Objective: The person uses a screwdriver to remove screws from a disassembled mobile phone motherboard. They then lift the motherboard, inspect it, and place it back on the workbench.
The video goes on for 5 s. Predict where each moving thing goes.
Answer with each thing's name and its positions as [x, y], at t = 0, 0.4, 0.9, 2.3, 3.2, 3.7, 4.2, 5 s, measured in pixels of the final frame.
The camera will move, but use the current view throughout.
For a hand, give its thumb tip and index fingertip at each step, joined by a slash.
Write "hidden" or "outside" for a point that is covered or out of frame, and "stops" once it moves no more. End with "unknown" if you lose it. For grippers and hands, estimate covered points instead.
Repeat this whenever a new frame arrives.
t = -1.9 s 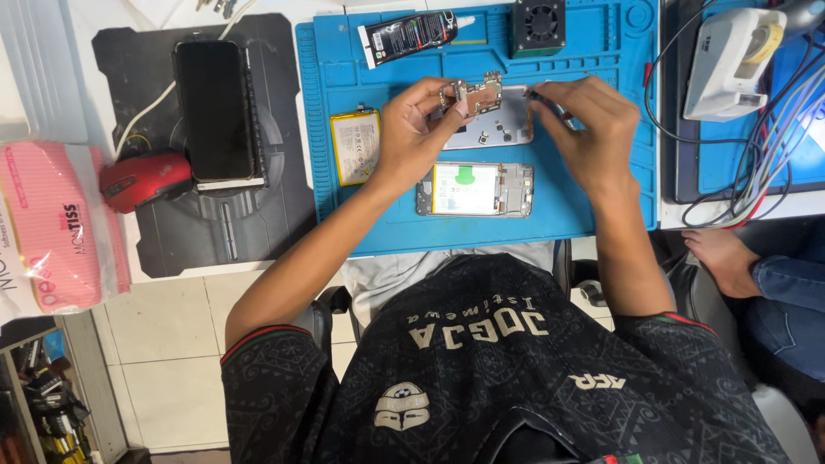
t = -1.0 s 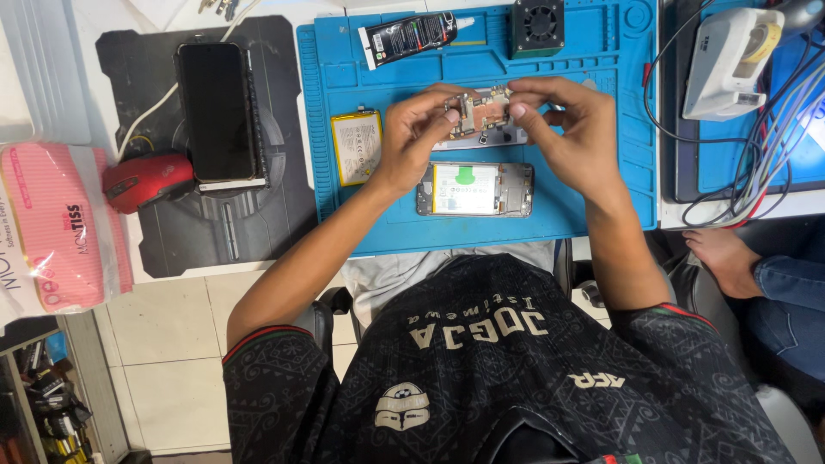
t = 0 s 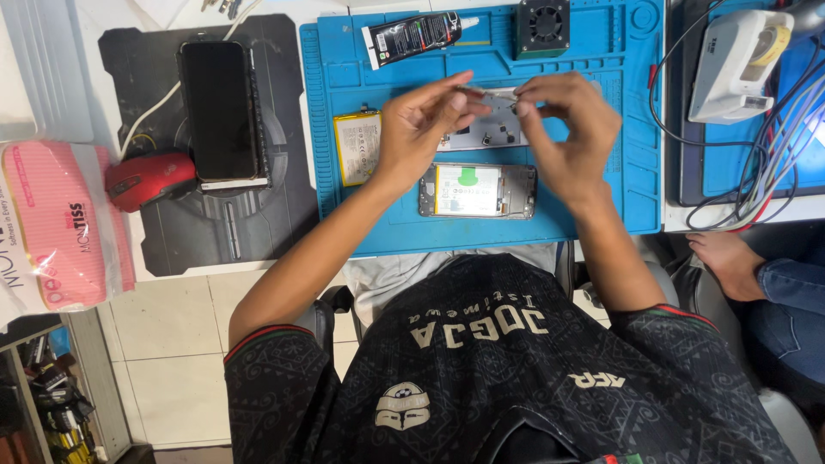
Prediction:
phone motherboard with copper foil: [487, 95] [464, 103] [463, 122] [470, 120] [439, 128] [445, 124] stops
phone frame with white battery: [477, 191] [477, 191] [477, 191] [477, 191] [477, 196] [489, 179] [484, 165] [468, 200]
left hand: [461, 104]/[469, 76] [443, 101]/[470, 103] [440, 94]/[489, 101] [469, 152]/[480, 82] [437, 157]/[438, 87] [469, 207]/[469, 142] [473, 182]/[460, 151] [451, 223]/[431, 159]
right hand: [519, 105]/[526, 98] [476, 149]/[479, 141] [461, 168]/[495, 94] [483, 152]/[490, 79] [517, 231]/[514, 162] [530, 213]/[516, 141] [532, 178]/[518, 102] [516, 204]/[499, 174]

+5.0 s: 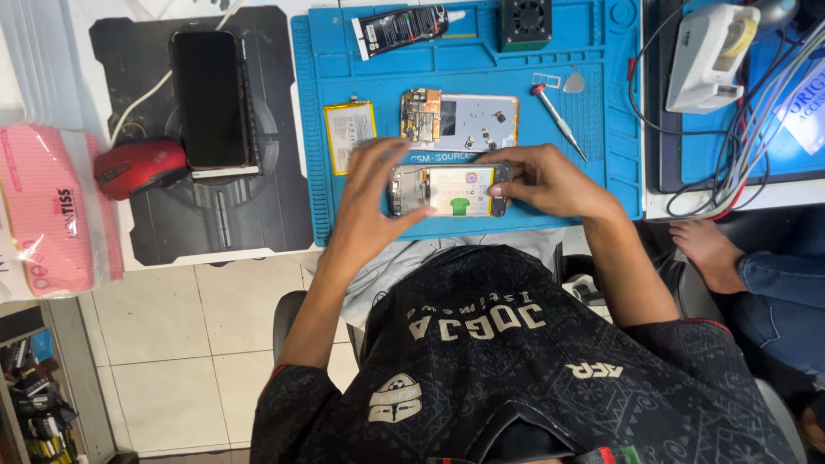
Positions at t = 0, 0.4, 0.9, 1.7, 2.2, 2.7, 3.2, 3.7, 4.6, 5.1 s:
silver screwdriver with red cap: [557, 121] [557, 121] [553, 116] [531, 124] [525, 140] [522, 141] [507, 138] [505, 150] [509, 141] [506, 141]
left hand: [431, 212]/[410, 149] [446, 225]/[450, 183] [451, 223]/[451, 180] [475, 219]/[483, 171] stops
right hand: [495, 194]/[478, 165] [487, 194]/[481, 162] [554, 131]/[560, 87] [518, 144]/[556, 99] [506, 160]/[538, 132] [521, 143]/[535, 137] [508, 159]/[493, 136] [503, 165]/[527, 144] [526, 161]/[518, 130] [531, 158]/[514, 124]

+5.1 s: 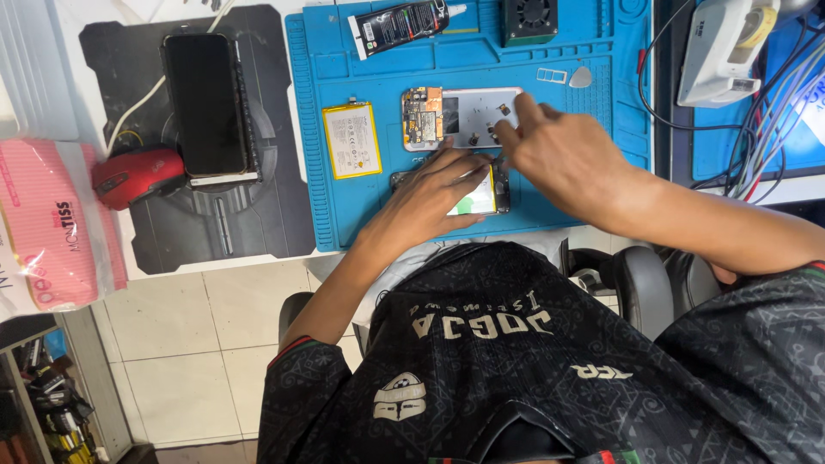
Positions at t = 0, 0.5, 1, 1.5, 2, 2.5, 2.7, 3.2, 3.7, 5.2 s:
phone frame with white battery: [454, 192] [455, 193] [453, 194] [453, 192] [452, 191] [452, 190] [452, 190] [453, 169] [452, 175] [447, 197]
silver screwdriver with red cap: [508, 147] [510, 148] [505, 151] [511, 135] [515, 142] [518, 136] [517, 140] [515, 122] [506, 125] [504, 143]
left hand: [479, 220]/[486, 171] [479, 221]/[488, 171] [475, 225]/[485, 178] [477, 223]/[484, 178] [477, 221]/[487, 175] [478, 222]/[485, 174] [474, 222]/[485, 172] [476, 201]/[486, 152] [478, 188]/[484, 150] [483, 178]/[483, 164]
right hand: [535, 160]/[517, 125] [531, 159]/[524, 132] [522, 168]/[510, 142] [517, 162]/[522, 127] [509, 173]/[519, 136] [507, 156]/[523, 134] [516, 154]/[519, 139] [509, 119]/[501, 101] [501, 120]/[482, 89] [501, 149]/[502, 121]

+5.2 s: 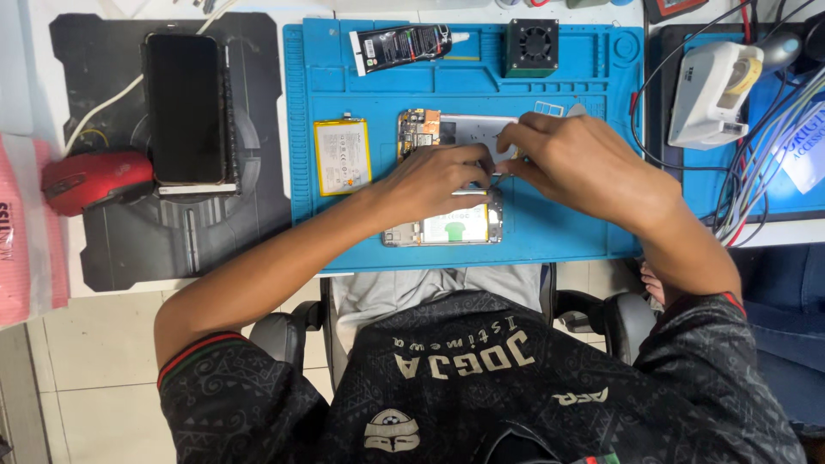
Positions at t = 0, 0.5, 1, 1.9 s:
left hand: [481, 202]/[481, 189] [480, 202]/[482, 187] [473, 212]/[473, 186] [497, 198]/[484, 167]
right hand: [503, 173]/[505, 146] [510, 184]/[498, 151] [505, 181]/[513, 147] [489, 163]/[482, 128]

